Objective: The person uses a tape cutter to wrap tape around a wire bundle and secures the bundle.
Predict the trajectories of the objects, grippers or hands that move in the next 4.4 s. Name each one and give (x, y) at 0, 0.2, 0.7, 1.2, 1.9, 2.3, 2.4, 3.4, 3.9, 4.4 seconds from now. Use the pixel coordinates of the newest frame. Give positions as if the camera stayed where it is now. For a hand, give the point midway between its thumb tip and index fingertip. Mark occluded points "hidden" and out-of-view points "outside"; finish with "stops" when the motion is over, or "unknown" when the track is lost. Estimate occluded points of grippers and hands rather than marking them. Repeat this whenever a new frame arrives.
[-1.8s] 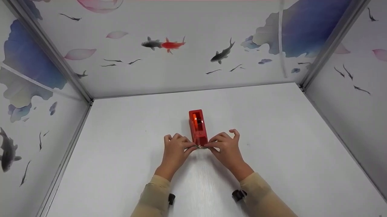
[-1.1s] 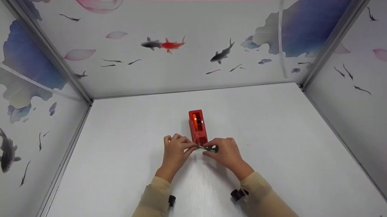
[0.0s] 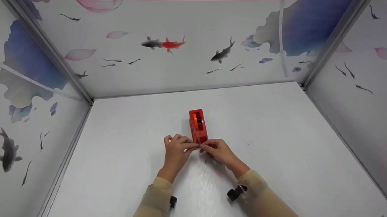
left hand: (201, 145) (201, 145) (199, 139) (203, 134) (202, 134) (202, 135) (201, 136) (200, 143) (201, 142) (203, 144)

